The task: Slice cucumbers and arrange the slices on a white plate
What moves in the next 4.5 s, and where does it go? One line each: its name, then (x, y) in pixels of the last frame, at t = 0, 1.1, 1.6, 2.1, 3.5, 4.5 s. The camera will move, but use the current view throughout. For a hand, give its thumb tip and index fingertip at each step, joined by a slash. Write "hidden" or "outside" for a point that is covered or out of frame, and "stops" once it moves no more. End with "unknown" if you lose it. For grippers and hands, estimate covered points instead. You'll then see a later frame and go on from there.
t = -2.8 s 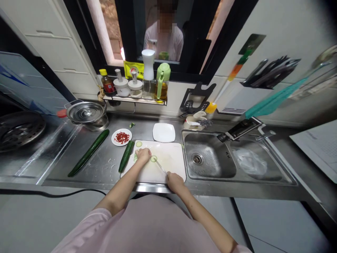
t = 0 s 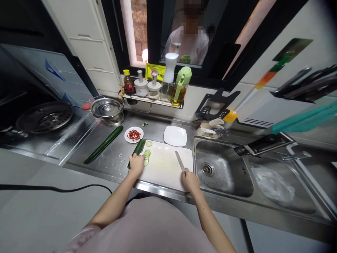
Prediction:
kitchen knife with black handle: (182, 164) (181, 164) (181, 164) (181, 164) (174, 169) (171, 173)
thin cucumber slice: (149, 143) hidden hidden hidden (163, 159) (163, 160)
left hand: (142, 159)/(144, 161) (150, 142)/(151, 139) (149, 141)/(151, 141) (151, 142)/(153, 142) (160, 155)/(161, 154) (159, 155)/(161, 154)
right hand: (184, 172)/(185, 172) (185, 172)/(184, 173) (185, 173)/(184, 172) (185, 173)/(184, 173) (179, 176)/(178, 177) (177, 180)/(175, 180)

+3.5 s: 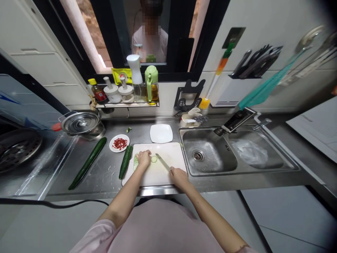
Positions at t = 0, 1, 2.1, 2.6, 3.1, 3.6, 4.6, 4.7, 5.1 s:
kitchen knife with black handle: (166, 165) (164, 169) (163, 168) (164, 170) (167, 172) (169, 171) (165, 167) (166, 166) (178, 166)
thin cucumber slice: (154, 159) (154, 160) (154, 159) (154, 159) (154, 159) (155, 159) (136, 170) stops
left hand: (150, 156)/(151, 154) (150, 156)/(151, 154) (150, 156)/(151, 154) (150, 157)/(151, 155) (151, 158)/(152, 157) (151, 158)/(153, 158) (132, 169)/(134, 167) stops
right hand: (172, 171)/(171, 172) (171, 175)/(169, 175) (170, 173)/(168, 173) (172, 176)/(171, 177) (174, 179)/(173, 180) (174, 177)/(174, 178) (171, 173)/(172, 175) (172, 172)/(172, 174) (178, 165)/(179, 166)

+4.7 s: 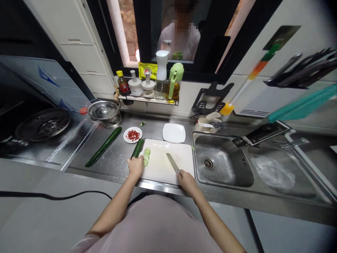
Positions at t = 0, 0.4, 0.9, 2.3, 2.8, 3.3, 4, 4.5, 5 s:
kitchen knife with black handle: (175, 166) (187, 169) (191, 168) (193, 165) stops
square white plate: (174, 133) (174, 133) (174, 133) (174, 133) (172, 145) (167, 157) stops
left hand: (142, 161)/(143, 161) (142, 162)/(143, 163) (159, 157)/(159, 156) (164, 138)/(164, 136) (160, 150)/(160, 146) (155, 163)/(155, 160) (153, 164)/(152, 159) (145, 168)/(143, 163) (142, 166)/(140, 162)
right hand: (179, 174)/(179, 176) (187, 168)/(188, 169) (191, 166)/(194, 167) unknown

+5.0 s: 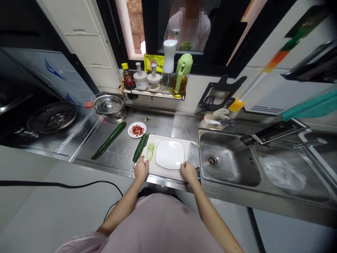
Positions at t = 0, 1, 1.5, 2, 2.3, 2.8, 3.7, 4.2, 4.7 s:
thin cucumber slice: (146, 160) (164, 148) (176, 138) (174, 137) (174, 133) (174, 133) (171, 147) stops
left hand: (146, 161)/(144, 156) (162, 147)/(160, 146) (172, 135)/(169, 134) (176, 135)/(171, 130) (177, 135)/(171, 127) (177, 133)/(170, 124) (172, 144)/(170, 139) (168, 145)/(170, 140) (169, 145)/(171, 141)
right hand: (183, 164)/(183, 167) (178, 147)/(177, 144) (181, 136)/(179, 137) (180, 139)/(176, 138) (180, 138)/(177, 138) (179, 137)/(177, 139) (175, 147)/(173, 148) stops

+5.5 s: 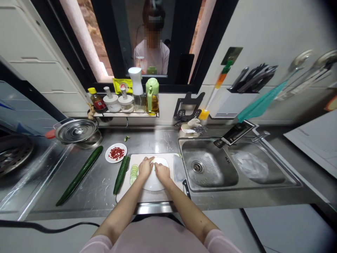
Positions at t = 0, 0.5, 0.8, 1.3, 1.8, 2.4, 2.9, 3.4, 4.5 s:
thin cucumber slice: (133, 181) (133, 181) (133, 181) (133, 181) (132, 182) (137, 177) (146, 177) (147, 175) (150, 174)
left hand: (152, 163)/(154, 157) (143, 161)/(142, 156) (133, 173)/(132, 169) (130, 183)/(128, 180) (129, 183)/(128, 181) (135, 176)/(133, 175) (144, 174)/(141, 171) (147, 172)/(146, 164) (150, 175)/(149, 169)
right hand: (157, 167)/(155, 166) (166, 164)/(165, 161) (171, 169)/(169, 167) (168, 173)/(166, 171) (168, 175)/(166, 173) (159, 174)/(157, 172) (149, 172)/(148, 173) (151, 176)/(147, 174) (152, 170)/(153, 173)

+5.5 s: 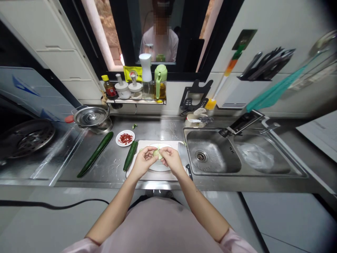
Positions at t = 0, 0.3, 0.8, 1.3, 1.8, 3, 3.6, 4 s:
thin cucumber slice: (157, 153) (157, 153) (153, 150) (153, 148) (157, 147) (158, 147) (159, 146) (161, 150)
left hand: (159, 156)/(156, 150) (159, 156)/(157, 149) (156, 152)/(154, 144) (156, 148)/(153, 141) (158, 148)/(155, 145) (155, 149)/(156, 148) (156, 148)/(156, 147) (159, 148)/(158, 149)

